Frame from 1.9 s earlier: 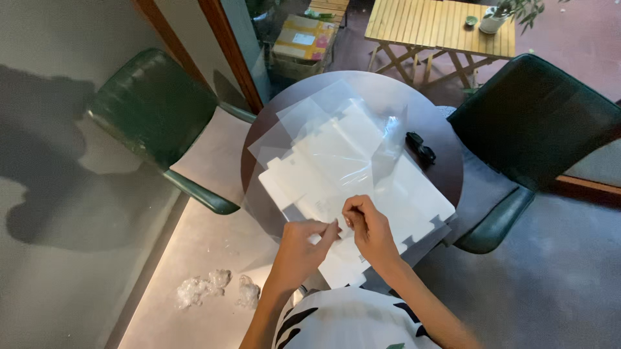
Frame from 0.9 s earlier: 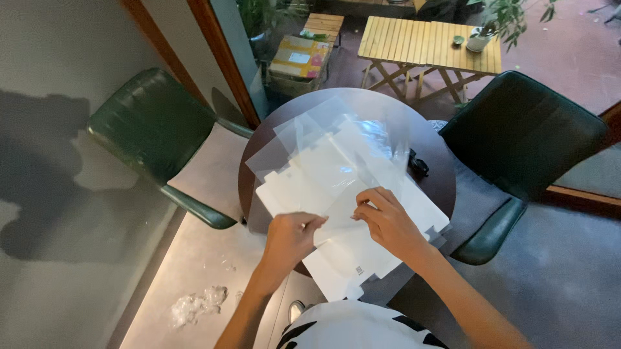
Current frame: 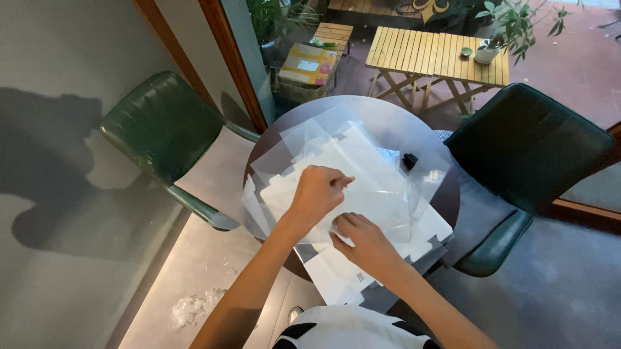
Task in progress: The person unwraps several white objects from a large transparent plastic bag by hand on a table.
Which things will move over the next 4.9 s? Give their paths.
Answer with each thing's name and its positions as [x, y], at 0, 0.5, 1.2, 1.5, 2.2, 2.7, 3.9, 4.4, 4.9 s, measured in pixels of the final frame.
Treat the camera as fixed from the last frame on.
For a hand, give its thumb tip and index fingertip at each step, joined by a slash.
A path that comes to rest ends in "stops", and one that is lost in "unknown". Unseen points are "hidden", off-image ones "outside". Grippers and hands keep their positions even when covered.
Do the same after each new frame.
clear stiff plastic sheet: [354, 184] [353, 178] [350, 179] [350, 179] [353, 186] [332, 184] [343, 188] [345, 192] [353, 191]
thin transparent plastic film: [369, 208] [373, 206] [372, 211] [368, 212] [368, 215] [349, 221] [360, 224] [358, 223] [364, 226]
left hand: [344, 181]/[344, 187] [347, 164]/[350, 172] [343, 157]/[352, 162] [333, 150]/[335, 158] [337, 179]/[331, 172] [303, 161]/[301, 169] [297, 194]/[306, 189] [280, 197]/[297, 192] [292, 182]/[302, 181]
right hand: [330, 236]/[333, 230] [310, 249]/[322, 234] [305, 259]/[313, 241] [323, 259]/[307, 248] [333, 247]/[337, 245] [326, 241]/[324, 248] [401, 217]/[380, 209] [390, 212]/[386, 203] [387, 219]/[398, 211]

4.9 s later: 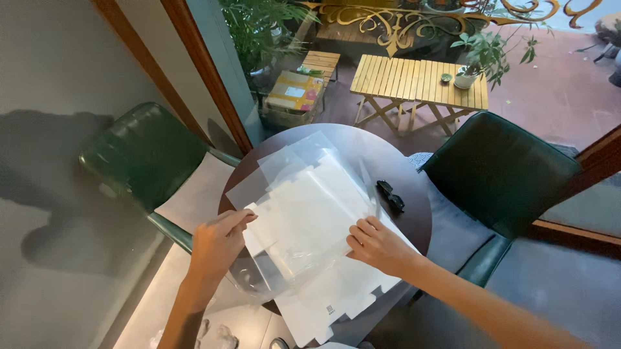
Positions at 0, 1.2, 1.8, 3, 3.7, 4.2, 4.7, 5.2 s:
clear stiff plastic sheet: [306, 223] [288, 226] [292, 218] [304, 226] [296, 244] [280, 236] [290, 228] [272, 218]
thin transparent plastic film: [320, 257] [280, 277] [281, 270] [308, 285] [309, 293] [275, 276] [296, 272] [286, 279]
left hand: [244, 215]/[254, 214] [227, 187]/[241, 188] [227, 170]/[243, 171] [231, 173]/[242, 173] [218, 213]/[234, 209] [200, 201]/[217, 197] [212, 181]/[224, 181] [183, 167]/[197, 165]
right hand: [344, 250]/[354, 241] [348, 256]/[357, 252] [351, 249]/[355, 252] [364, 254]/[372, 263] [394, 253]/[391, 247] [393, 267]/[398, 247] [411, 262]/[403, 237] [427, 294]/[441, 294]

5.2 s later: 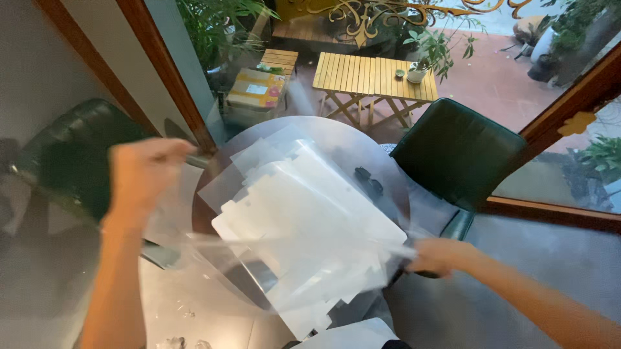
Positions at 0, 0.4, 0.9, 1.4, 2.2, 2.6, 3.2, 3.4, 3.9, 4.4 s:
clear stiff plastic sheet: [272, 204] [235, 170] [213, 117] [212, 135] [230, 169] [244, 189] [229, 185] [201, 135] [222, 97] [229, 104]
thin transparent plastic film: [306, 257] [260, 220] [242, 179] [246, 209] [308, 236] [306, 245] [291, 240] [279, 204] [254, 203] [291, 205]
left hand: [168, 154]/[185, 150] [199, 103]/[217, 109] outside/[176, 15] [133, 43]/[154, 48] [285, 141]/[249, 85] [320, 154]/[305, 160] [273, 121]/[266, 121] [260, 46]/[252, 57] outside [204, 6]/[206, 24]
right hand: [419, 266]/[432, 265] [382, 272]/[390, 265] [340, 185]/[351, 175] [320, 221]/[339, 220] [337, 236]/[348, 246] [336, 234]/[341, 226] [367, 207]/[362, 207] [358, 188]/[355, 187] [344, 204]/[354, 199] [375, 197]/[372, 187]

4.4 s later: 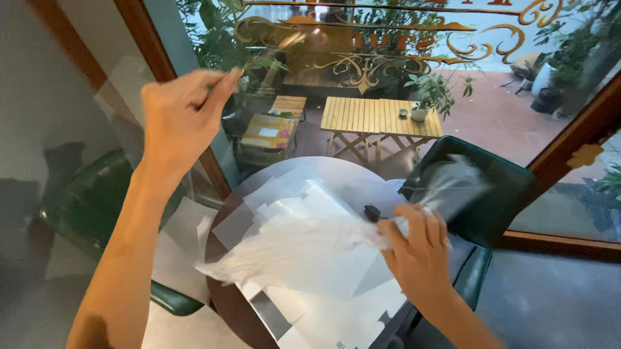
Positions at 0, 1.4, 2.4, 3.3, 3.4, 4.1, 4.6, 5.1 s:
clear stiff plastic sheet: [252, 155] [231, 203] [236, 241] [226, 241] [226, 228] [280, 209] [318, 235] [335, 231]
thin transparent plastic film: [310, 247] [306, 297] [324, 323] [277, 310] [269, 308] [280, 296] [324, 295] [365, 246]
left hand: [235, 79]/[235, 91] [181, 155]/[174, 176] [154, 216]/[146, 227] [268, 157]/[225, 193] [270, 140]/[225, 173] [293, 123]/[273, 148] [337, 143]/[324, 154] [338, 161]/[323, 167]
right hand: [389, 236]/[385, 226] [396, 285]/[384, 272] [400, 303]/[410, 296] [323, 310]/[342, 287] [314, 304]/[339, 288] [333, 270]/[334, 247] [314, 295]/[325, 280] [323, 274]/[321, 270]

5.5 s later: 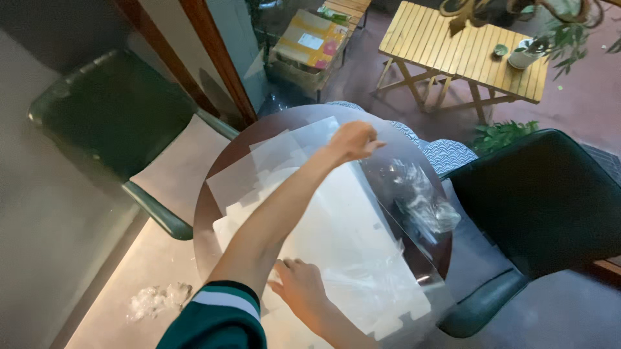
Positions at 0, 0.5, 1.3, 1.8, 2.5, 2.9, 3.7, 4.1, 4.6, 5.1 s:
clear stiff plastic sheet: [340, 228] [313, 238] [301, 237] [299, 241] [306, 244] [298, 246] [283, 265] [276, 272] [266, 260] [278, 248]
thin transparent plastic film: [359, 281] [343, 272] [313, 279] [293, 288] [300, 295] [292, 291] [309, 300] [298, 289] [310, 287] [342, 286]
left hand: [384, 144]/[361, 147] [216, 218]/[224, 218] [240, 206]/[238, 211] [223, 192]/[221, 200] [225, 196]/[227, 203] [219, 251]/[221, 258] [202, 246]/[202, 241] [212, 300]/[226, 300] [175, 268]/[192, 271] [180, 266]/[193, 270]
right hand: [271, 283]/[282, 273] [289, 257]/[298, 257] [240, 241]/[265, 238] [224, 279]/[233, 252] [238, 290]/[252, 269] [215, 290]/[227, 287] [252, 325]/[255, 308] [261, 325]/[249, 296] [285, 319]/[297, 280] [375, 322]/[365, 326]

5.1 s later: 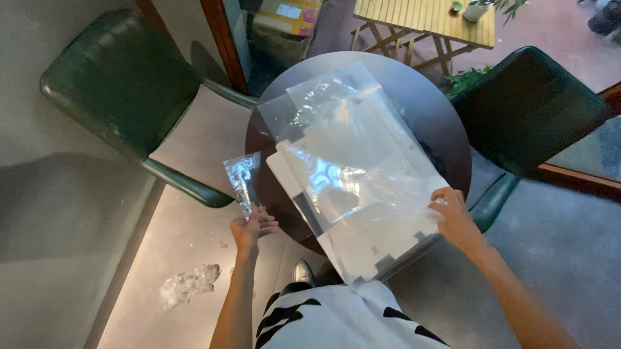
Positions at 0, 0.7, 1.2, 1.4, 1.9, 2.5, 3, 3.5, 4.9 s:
clear stiff plastic sheet: [340, 174] [354, 176] [357, 170] [357, 171] [364, 174] [364, 175] [364, 174] [358, 175] [357, 176]
thin transparent plastic film: [403, 194] [410, 181] [420, 205] [442, 237] [457, 239] [482, 274] [420, 286] [395, 277] hidden
left hand: [253, 208]/[263, 213] [349, 197]/[346, 171] [361, 212]/[355, 181] [363, 210]/[358, 180] [356, 210]/[357, 179] [355, 209]/[356, 178] [356, 210]/[357, 179] [355, 211]/[357, 181] [362, 208]/[360, 180]
right hand: [438, 213]/[432, 216] [407, 188]/[430, 185] [425, 206]/[428, 200] [449, 240]/[450, 240] [458, 245]/[467, 247] [498, 273]/[503, 269] [415, 310]/[426, 290] [381, 268]/[397, 255] unknown

